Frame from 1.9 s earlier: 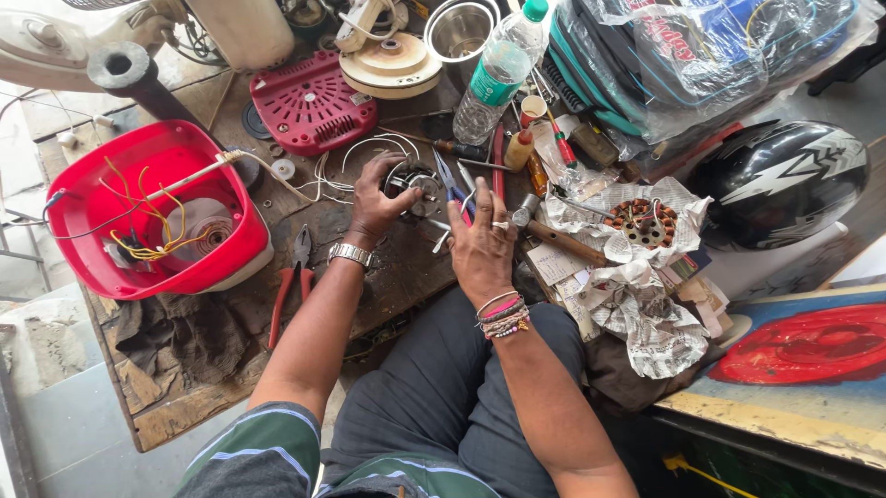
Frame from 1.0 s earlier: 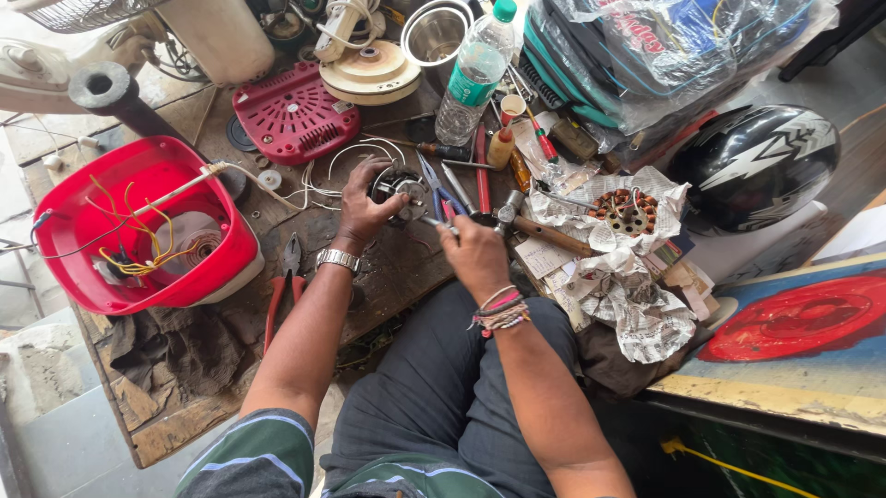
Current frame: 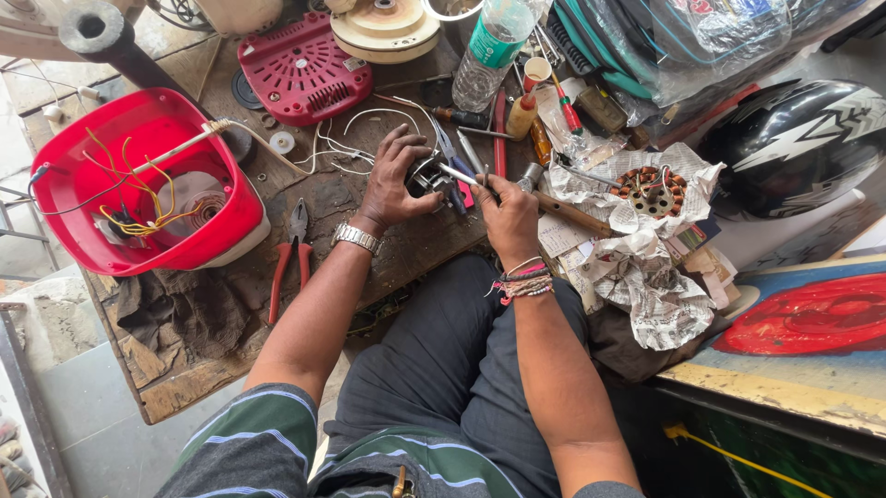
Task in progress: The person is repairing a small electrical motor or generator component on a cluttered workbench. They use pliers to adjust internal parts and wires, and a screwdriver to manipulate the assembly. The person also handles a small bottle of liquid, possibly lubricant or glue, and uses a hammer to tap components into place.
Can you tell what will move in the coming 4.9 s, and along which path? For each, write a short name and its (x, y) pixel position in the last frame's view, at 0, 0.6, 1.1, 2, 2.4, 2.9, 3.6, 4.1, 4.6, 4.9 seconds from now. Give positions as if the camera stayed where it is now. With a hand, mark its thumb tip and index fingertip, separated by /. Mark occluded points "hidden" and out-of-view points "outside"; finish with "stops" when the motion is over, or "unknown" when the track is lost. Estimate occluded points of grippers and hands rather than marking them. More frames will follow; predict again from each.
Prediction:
small electric motor with white wires: (426, 177) (429, 177) (429, 178) (423, 175) (423, 175) (425, 173) (413, 172) (430, 147) (443, 142) (444, 140)
metal T-handle socket wrench: (462, 177) (462, 179) (455, 179) (523, 168) (506, 161) (505, 171) stops
left hand: (439, 196)/(428, 153) (440, 196)/(429, 152) (439, 198)/(430, 154) (434, 191)/(412, 126) (389, 172)/(369, 174) (408, 146)/(400, 166) (386, 157)/(407, 142) (402, 143)/(425, 121) (419, 146)/(434, 116) (418, 143)/(430, 115)
right hand: (474, 185)/(481, 176) (484, 202)/(475, 173) (465, 191)/(473, 185) (516, 189)/(517, 175) (500, 193)/(503, 164) (435, 202)/(456, 166) (432, 214)/(438, 179) (429, 197)/(465, 150) (430, 185)/(482, 144) (434, 177)/(490, 136)

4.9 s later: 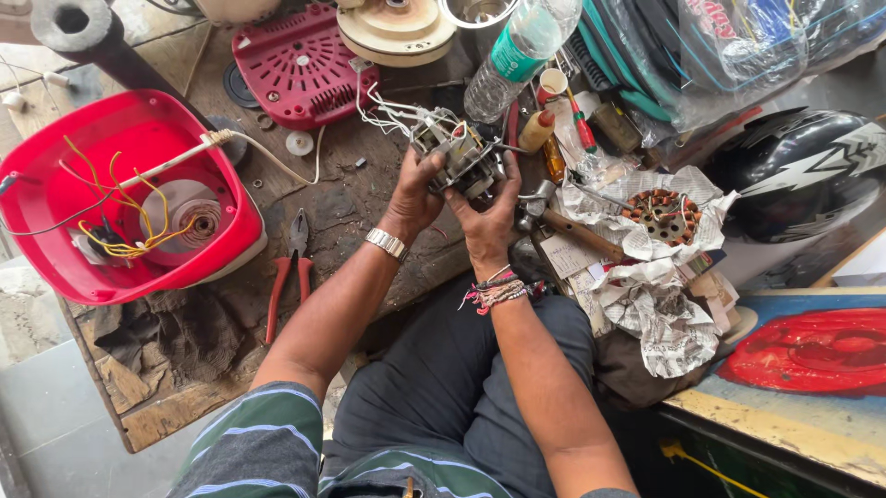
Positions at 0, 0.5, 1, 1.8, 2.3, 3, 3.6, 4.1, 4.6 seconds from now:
small electric motor with white wires: (461, 155) (462, 156) (460, 154) (463, 153) (461, 151) (439, 142) (430, 139) stops
metal T-handle socket wrench: (526, 196) hidden hidden hidden hidden (505, 170) (510, 175) (503, 179) (482, 185)
left hand: (435, 157)/(444, 125) (441, 155)/(455, 131) (447, 158)/(445, 124) (447, 159)/(456, 129) (447, 157)/(457, 127) (429, 135)/(428, 108) (420, 130)/(424, 111) (422, 137)/(415, 112) (420, 137)/(419, 114)
right hand: (448, 192)/(506, 151) (450, 189)/(517, 152) (476, 177)/(506, 152) (453, 192)/(520, 160) (451, 192)/(520, 160) (514, 211)/(499, 187) (521, 185)/(528, 175) (504, 192)/(519, 185) (484, 199)/(494, 194)

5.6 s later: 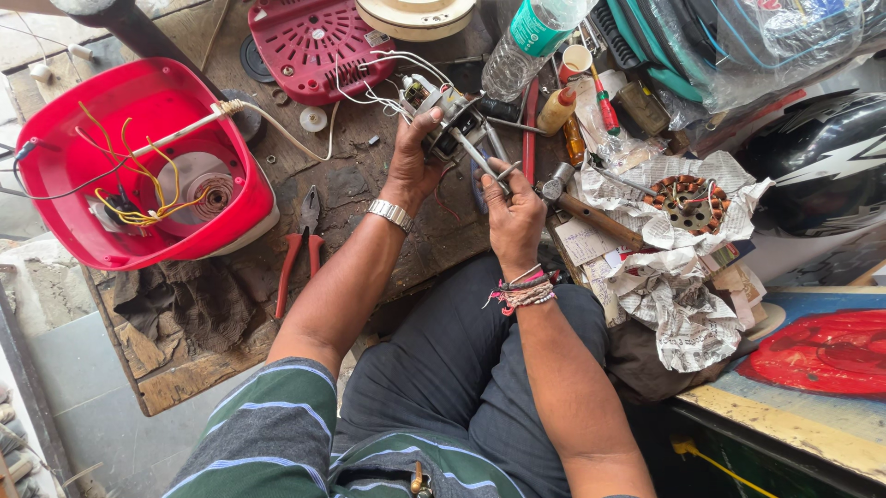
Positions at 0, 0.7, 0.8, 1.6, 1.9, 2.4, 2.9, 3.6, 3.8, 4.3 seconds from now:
small electric motor with white wires: (442, 116) (441, 114) (441, 115) (441, 118) (439, 117) (442, 116) (422, 117) (427, 118) (436, 120) (439, 122)
metal T-handle socket wrench: (479, 158) (479, 156) (473, 151) (469, 154) (469, 153) (474, 162) (501, 155) (478, 152) (479, 163) (484, 161)
left hand: (435, 113)/(441, 92) (435, 113)/(440, 93) (435, 113)/(441, 91) (433, 111)/(441, 92) (432, 108)/(437, 91) (439, 118)/(426, 92) (373, 103)/(425, 80) (375, 107)/(437, 81) (393, 110)/(439, 86) (407, 109)/(441, 94)
right hand: (486, 176)/(489, 160) (487, 175)/(490, 153) (490, 179)/(489, 155) (469, 183)/(485, 148) (472, 176)/(483, 151) (517, 166)/(482, 168) (510, 173)/(514, 156) (477, 171)/(486, 147) (489, 182)/(492, 139) (478, 177)/(492, 146)

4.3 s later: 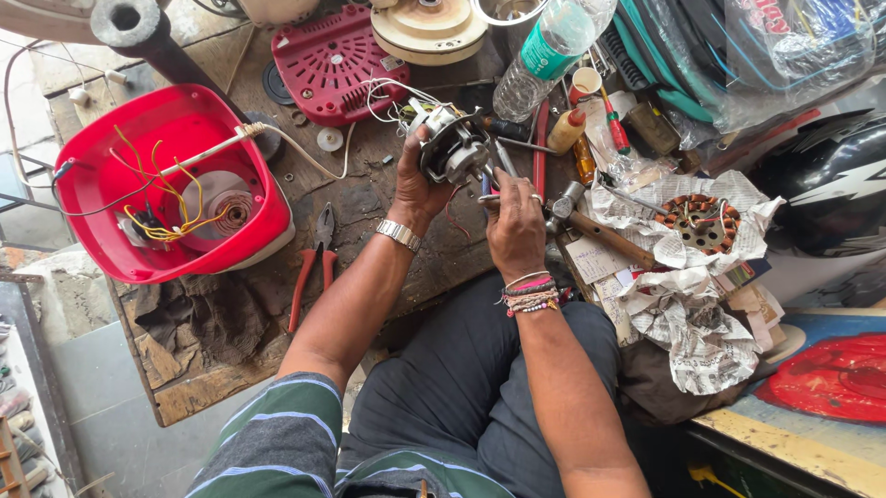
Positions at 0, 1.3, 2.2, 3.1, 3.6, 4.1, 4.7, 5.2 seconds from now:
small electric motor with white wires: (448, 142) (447, 140) (465, 141) (466, 151) (463, 137) (452, 131) (443, 136) (441, 137)
metal T-handle socket wrench: (491, 181) (543, 198) stops
small oil bottle with red cap: (566, 131) (566, 131) (566, 131) (566, 131) (566, 131) (571, 131) (568, 154) (526, 162)
left hand: (418, 131)/(451, 115) (425, 137)/(452, 115) (454, 152)/(449, 113) (456, 159)/(458, 118) (456, 148)/(461, 111) (458, 144)/(431, 101) (425, 127)/(446, 110) (410, 122)/(441, 112)
right hand: (487, 196)/(501, 166) (524, 199)/(519, 188) (465, 182)/(523, 139) (461, 192)/(522, 151) (500, 175)/(528, 143) (553, 148)/(590, 125) (554, 166)/(598, 137) (512, 178)/(559, 141)

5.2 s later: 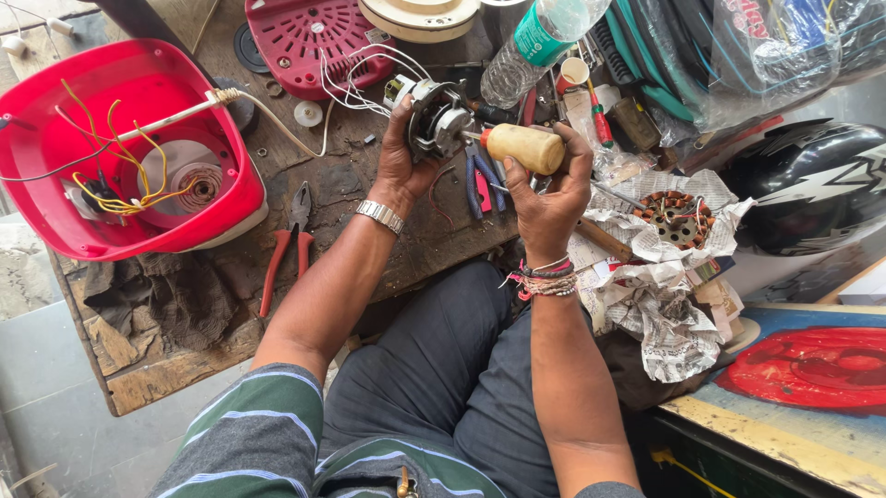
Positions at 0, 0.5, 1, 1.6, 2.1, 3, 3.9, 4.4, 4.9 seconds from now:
small oil bottle with red cap: (523, 147) (522, 147) (539, 143) (605, 144) (566, 136) (555, 137) stops
ball-peen hammer with wooden handle: (595, 234) (595, 234) (595, 234) (595, 234) (595, 234) (632, 193) (532, 133) (489, 139) (490, 231)
left hand: (403, 99)/(435, 92) (410, 101)/(436, 92) (410, 100)/(437, 93) (418, 99)/(441, 91) (418, 103)/(440, 93) (417, 103)/(437, 92) (421, 103)/(437, 90) (434, 117)/(434, 97) (411, 105)/(425, 98)
right hand: (508, 163)/(555, 128) (504, 161)/(551, 129) (526, 153)/(580, 124) (589, 157)/(637, 134) (557, 150)/(599, 118) (615, 209)/(634, 183) (511, 171)/(543, 137) (480, 187)/(501, 142) (497, 260)/(505, 245)

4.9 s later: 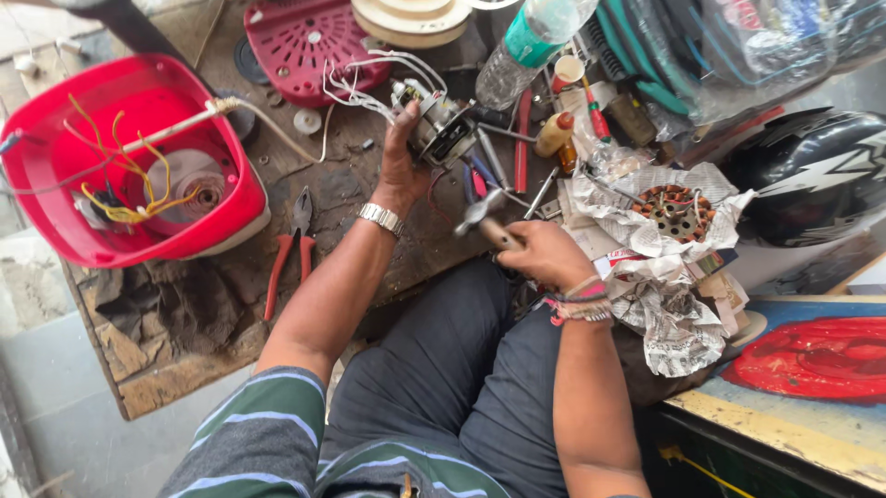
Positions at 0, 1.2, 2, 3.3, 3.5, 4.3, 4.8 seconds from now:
ball-peen hammer with wooden handle: (493, 228) (457, 232) stops
left hand: (411, 106)/(426, 99) (422, 125)/(438, 104) (421, 121)/(446, 106) (408, 111)/(440, 106) (409, 112)/(440, 104) (451, 139)/(429, 92) (458, 143)/(433, 94)
right hand: (502, 258)/(510, 243) (481, 159)/(509, 137) (480, 156)/(504, 135) (469, 174)/(480, 169) (481, 161)/(474, 188) (480, 178)/(481, 175) (481, 180)/(480, 179)

